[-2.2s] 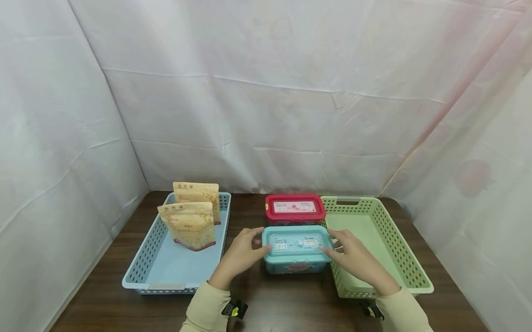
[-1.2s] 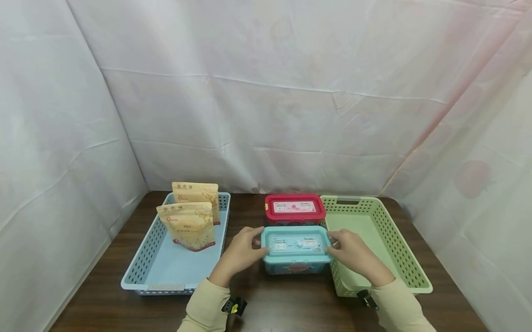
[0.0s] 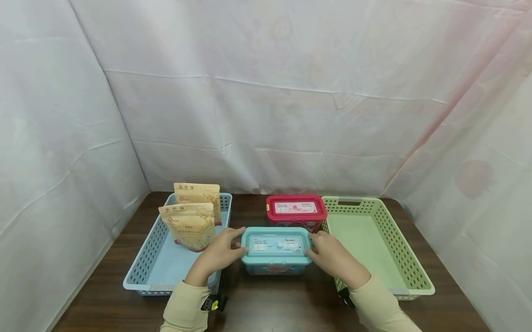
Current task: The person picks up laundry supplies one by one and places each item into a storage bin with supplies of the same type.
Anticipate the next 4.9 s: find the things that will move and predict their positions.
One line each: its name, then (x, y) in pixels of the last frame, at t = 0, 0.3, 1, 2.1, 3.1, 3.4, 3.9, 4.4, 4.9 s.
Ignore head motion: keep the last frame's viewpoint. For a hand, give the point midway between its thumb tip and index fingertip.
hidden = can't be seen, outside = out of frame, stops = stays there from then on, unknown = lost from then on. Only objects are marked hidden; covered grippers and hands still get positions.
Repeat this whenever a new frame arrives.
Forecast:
teal laundry pod box: (277, 249) (277, 250) (277, 249) (277, 249) (279, 247) (278, 244) (279, 240) (282, 235) (284, 233)
left hand: (245, 241) (245, 241) (244, 243) (243, 243) (243, 240) (242, 235) (241, 230) (242, 225) (243, 223)
right hand: (307, 251) (307, 245) (307, 242) (305, 245) (306, 242) (308, 240) (312, 237) (316, 229) (319, 226)

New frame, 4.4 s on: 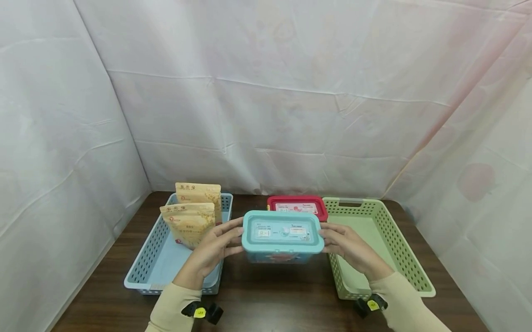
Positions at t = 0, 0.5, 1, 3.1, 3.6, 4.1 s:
teal laundry pod box: (283, 235) (284, 234) (289, 233) (383, 233) (379, 233) (373, 234)
left hand: (243, 225) (244, 224) (248, 222) (345, 223) (344, 224) (339, 226)

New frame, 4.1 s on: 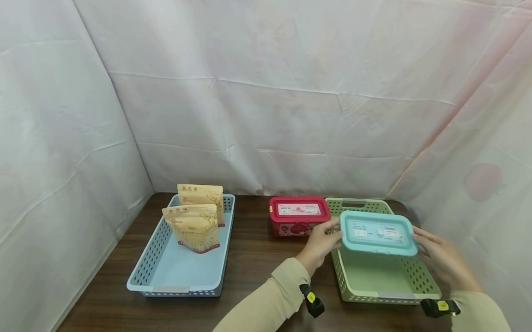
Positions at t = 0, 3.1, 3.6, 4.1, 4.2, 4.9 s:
teal laundry pod box: (377, 235) (366, 224) stops
left hand: (343, 227) (338, 236) (337, 242) (336, 242) (336, 242) (330, 232)

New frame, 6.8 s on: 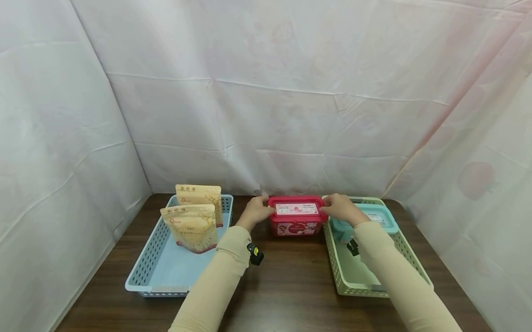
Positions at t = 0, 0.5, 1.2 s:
left hand: (270, 204) (270, 204) (260, 203)

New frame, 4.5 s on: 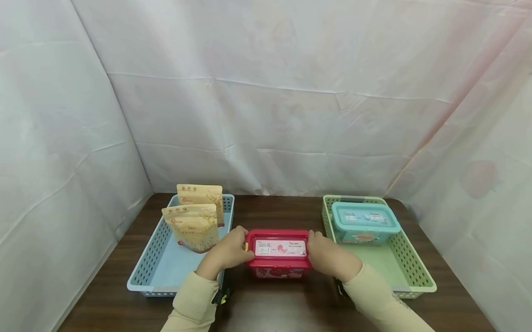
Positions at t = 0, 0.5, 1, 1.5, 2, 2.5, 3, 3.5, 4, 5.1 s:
red laundry pod box: (279, 253) (281, 255) (281, 255) (281, 255) (281, 255) (280, 255) (281, 255) (285, 244) (288, 234) (319, 231)
left hand: (250, 249) (249, 250) (248, 251) (248, 249) (250, 251) (249, 249) (250, 248) (250, 236) (250, 225) (279, 220)
right hand: (311, 245) (310, 247) (310, 245) (313, 243) (311, 249) (311, 251) (311, 248) (318, 236) (325, 225) (356, 224)

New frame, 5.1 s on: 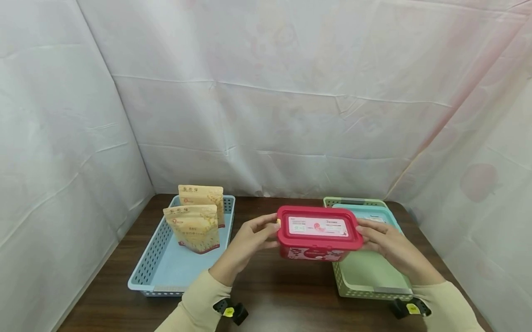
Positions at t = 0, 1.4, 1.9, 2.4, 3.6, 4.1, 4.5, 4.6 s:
red laundry pod box: (318, 232) (380, 242) (391, 245) (389, 249) (383, 259) (381, 257) stops
left hand: (279, 221) (341, 234) (353, 238) (353, 244) (348, 253) (347, 251) stops
right hand: (356, 226) (416, 236) unknown

